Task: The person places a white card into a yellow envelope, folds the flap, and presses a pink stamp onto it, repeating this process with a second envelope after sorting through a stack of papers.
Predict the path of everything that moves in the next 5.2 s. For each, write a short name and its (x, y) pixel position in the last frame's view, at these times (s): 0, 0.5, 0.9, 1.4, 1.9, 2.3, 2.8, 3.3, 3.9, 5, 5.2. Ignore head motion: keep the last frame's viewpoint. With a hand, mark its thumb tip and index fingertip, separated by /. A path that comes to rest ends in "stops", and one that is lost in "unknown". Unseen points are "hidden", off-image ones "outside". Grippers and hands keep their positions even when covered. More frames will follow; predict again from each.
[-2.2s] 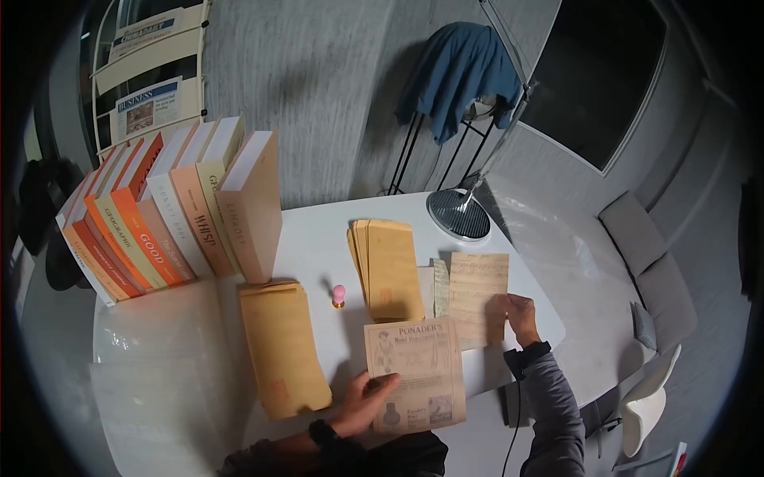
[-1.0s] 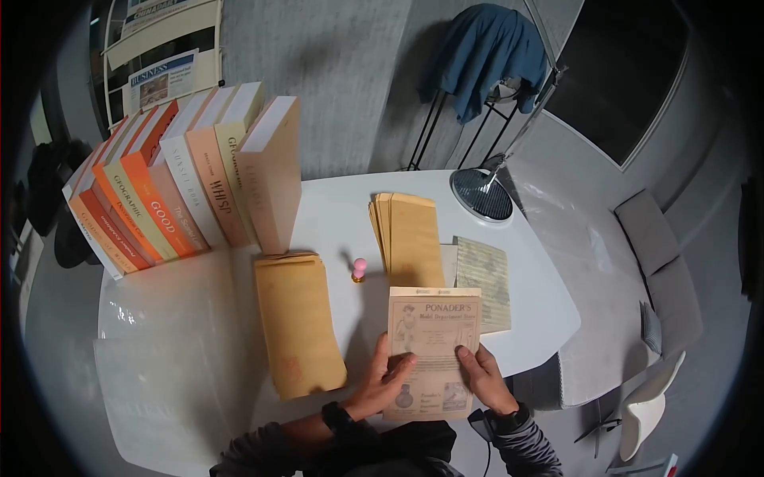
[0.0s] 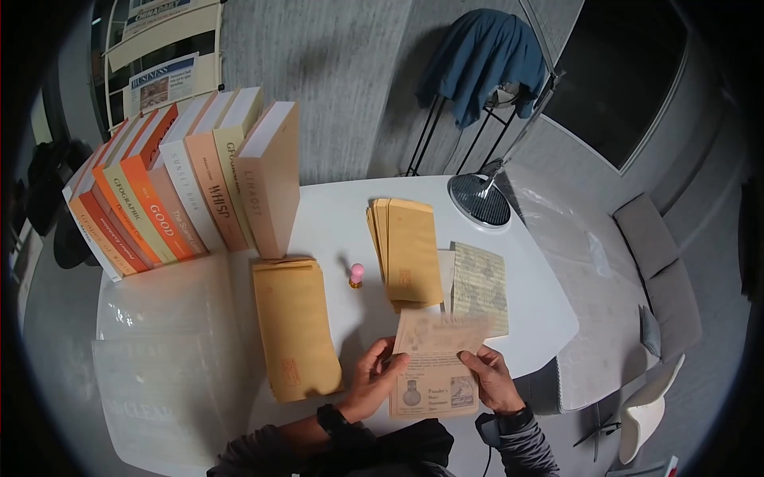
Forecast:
vintage advertisement paper with white back: (438, 364) (440, 380) (432, 371) (436, 366) (435, 364) (432, 358) (425, 357) (432, 364) (434, 364) (435, 393) (437, 389)
yellow envelope: (413, 252) (413, 252) (413, 252) (413, 252) (413, 252) (413, 252) (413, 252) (412, 248) (426, 249) (449, 333) (449, 333)
left hand: (406, 359)/(407, 346) (398, 361)/(406, 359) (386, 355)/(399, 357) (411, 369)/(414, 357) (413, 364)/(411, 351) (408, 363)/(407, 348) (399, 357)/(400, 343) (402, 362)/(403, 346) (403, 362)/(404, 343) (414, 382)/(419, 368) (415, 379)/(419, 366)
right hand: (463, 356)/(456, 344) (469, 359)/(464, 352) (467, 354)/(459, 346) (457, 368)/(455, 362) (452, 369)/(453, 363) (455, 375)/(452, 363) (467, 288)/(455, 291) (414, 254)/(445, 234) (445, 244)/(443, 248) (474, 373)/(452, 376) (484, 386)/(456, 386)

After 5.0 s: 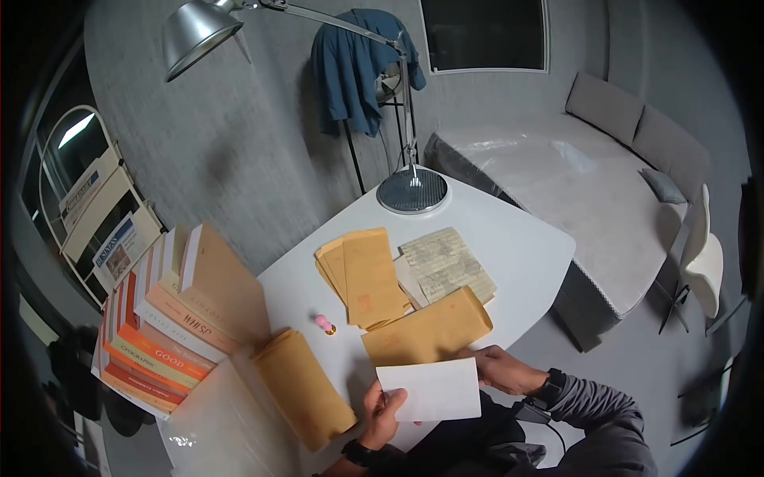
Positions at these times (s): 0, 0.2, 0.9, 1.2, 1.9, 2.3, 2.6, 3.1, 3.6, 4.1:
vintage advertisement paper with white back: (430, 391) (432, 386) (493, 358) (511, 343) (532, 315) (524, 315) stops
left hand: (403, 391)/(404, 376) (405, 387)/(406, 374) (464, 366)/(453, 336) (490, 373)/(471, 309) (468, 362)/(451, 292) (463, 361)/(450, 294) (460, 360)/(450, 292) (459, 357)/(451, 292) unknown
right hand: (463, 355)/(449, 366) (476, 363)/(453, 374) (510, 355)/(498, 355) (527, 343)/(517, 343) (546, 316)/(538, 317) (539, 313)/(533, 315) (536, 312)/(529, 313) (538, 310)/(536, 311) (539, 303)/(538, 304) (535, 308)/(533, 307)

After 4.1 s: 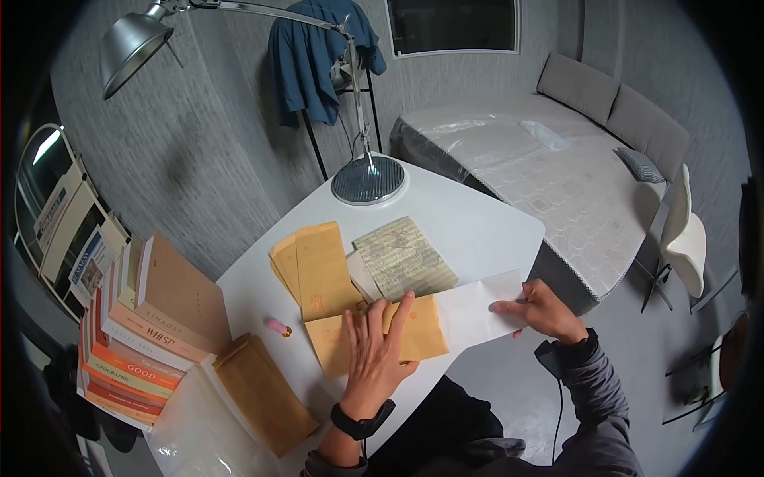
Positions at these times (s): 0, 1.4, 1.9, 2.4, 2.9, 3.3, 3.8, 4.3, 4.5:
yellow envelope: hidden (385, 316) (360, 330) (382, 352) (377, 379) (384, 385) (391, 386) (347, 385) (338, 382)
right hand: (494, 307)/(494, 304) (426, 339)/(422, 303) (398, 337)/(390, 317) (411, 334)/(407, 317) (401, 315)/(392, 305) (409, 328)/(409, 319) (396, 313)/(395, 305) (332, 324)/(333, 325) (323, 329)/(327, 330)

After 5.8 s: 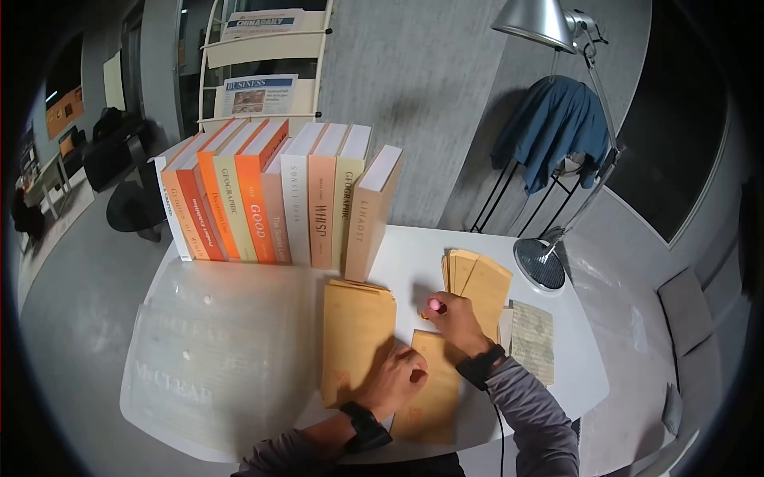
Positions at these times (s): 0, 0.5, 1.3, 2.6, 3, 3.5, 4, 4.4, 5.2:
yellow envelope: (429, 386) (429, 386) (429, 386) (413, 383) (385, 365) (370, 347) (372, 353) (368, 345) (368, 345)
pink stamp: (433, 306) (432, 340) (428, 305) stops
left hand: (424, 375)/(421, 366) (420, 371)/(411, 354) (418, 372)/(412, 355) (406, 327)/(405, 330) (363, 299)/(361, 298) (354, 323)/(336, 301) (361, 354)/(339, 313) (447, 356)/(448, 345) (445, 371)/(449, 366)
right hand: (426, 312)/(430, 304) (425, 346)/(427, 337) (439, 343)/(441, 324) (419, 338)/(411, 336) (403, 371)/(400, 375) (407, 354)/(403, 361) (408, 360)/(405, 366) (470, 317)/(475, 324) (497, 311)/(505, 310)

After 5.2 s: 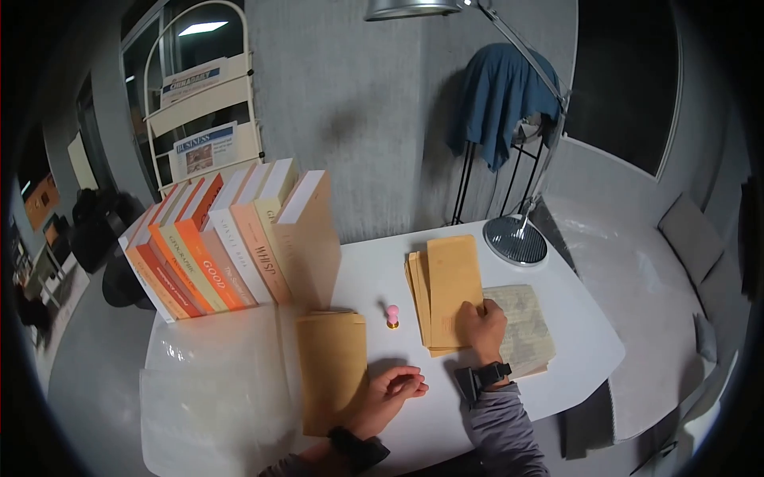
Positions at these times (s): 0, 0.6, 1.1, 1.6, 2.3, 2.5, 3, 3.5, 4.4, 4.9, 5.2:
yellow envelope: (455, 290) (446, 363) (423, 442) stops
gray-patterned sheet music paper: (522, 326) (522, 326) (522, 326) (522, 315) (430, 380) (427, 381) (426, 377) (430, 377) (431, 384) (432, 380) (436, 385)
pale printed paper sheet: hidden hidden (428, 340) (428, 340) (428, 340) (430, 340) (322, 343) hidden hidden hidden hidden
brown advertisement paper sheet: hidden hidden hidden hidden hidden hidden hidden (490, 334) (523, 319) (480, 343) hidden
left hand: (416, 381)/(421, 375) (402, 375)/(406, 382) (413, 382)/(417, 384) (412, 378)/(418, 374) (415, 384)/(423, 380) (415, 384)/(423, 381) (407, 375)/(419, 372) (401, 372)/(412, 364) (406, 376)/(417, 374) (402, 373)/(413, 368) (405, 377)/(410, 371)
right hand: (468, 305)/(479, 301) (470, 373)/(474, 381) (534, 337)/(551, 320) (553, 327)/(549, 331) (522, 346)/(542, 329) (533, 341)/(540, 342) (513, 361)/(513, 356) (480, 392)/(473, 389) (554, 326)/(551, 331) (492, 383)/(489, 380) (483, 385)/(472, 380)

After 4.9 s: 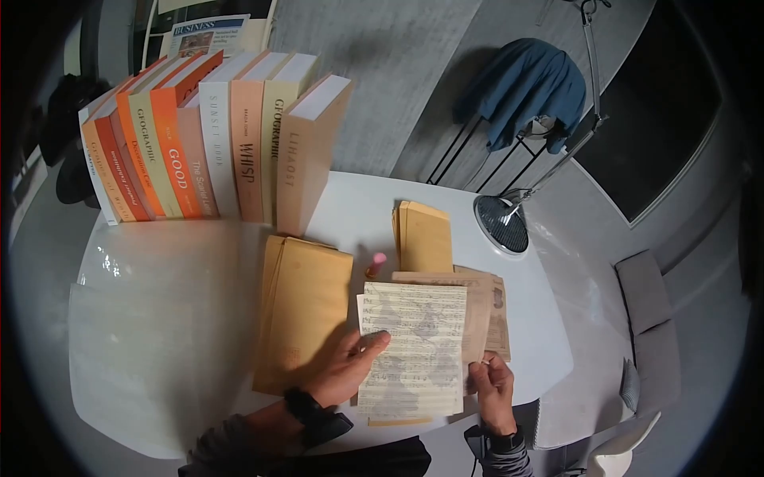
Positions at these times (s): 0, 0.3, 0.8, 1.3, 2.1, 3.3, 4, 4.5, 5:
yellow envelope: (398, 421) (398, 421) (398, 421) (398, 421) (398, 421) (398, 421) (398, 421) (426, 372) (425, 383)
gray-patterned sheet music paper: (413, 349) (414, 355) (460, 324) (440, 361) (424, 378) (393, 339) (466, 283) stops
left hand: (385, 336)/(392, 331) (385, 340)/(388, 333) (399, 352)/(402, 325) (401, 362)/(405, 336) (392, 349)/(403, 333) (378, 328)/(380, 319) (399, 359)/(403, 335) (427, 400)/(432, 344) (434, 403)/(443, 341)
right hand: (474, 365)/(469, 361) (462, 365)/(450, 357) (474, 353)/(474, 337) (465, 360)/(466, 351) (454, 365)/(458, 357) (425, 341)/(410, 326) (482, 298)/(467, 292) (475, 299)/(460, 296) (468, 301)/(460, 297)

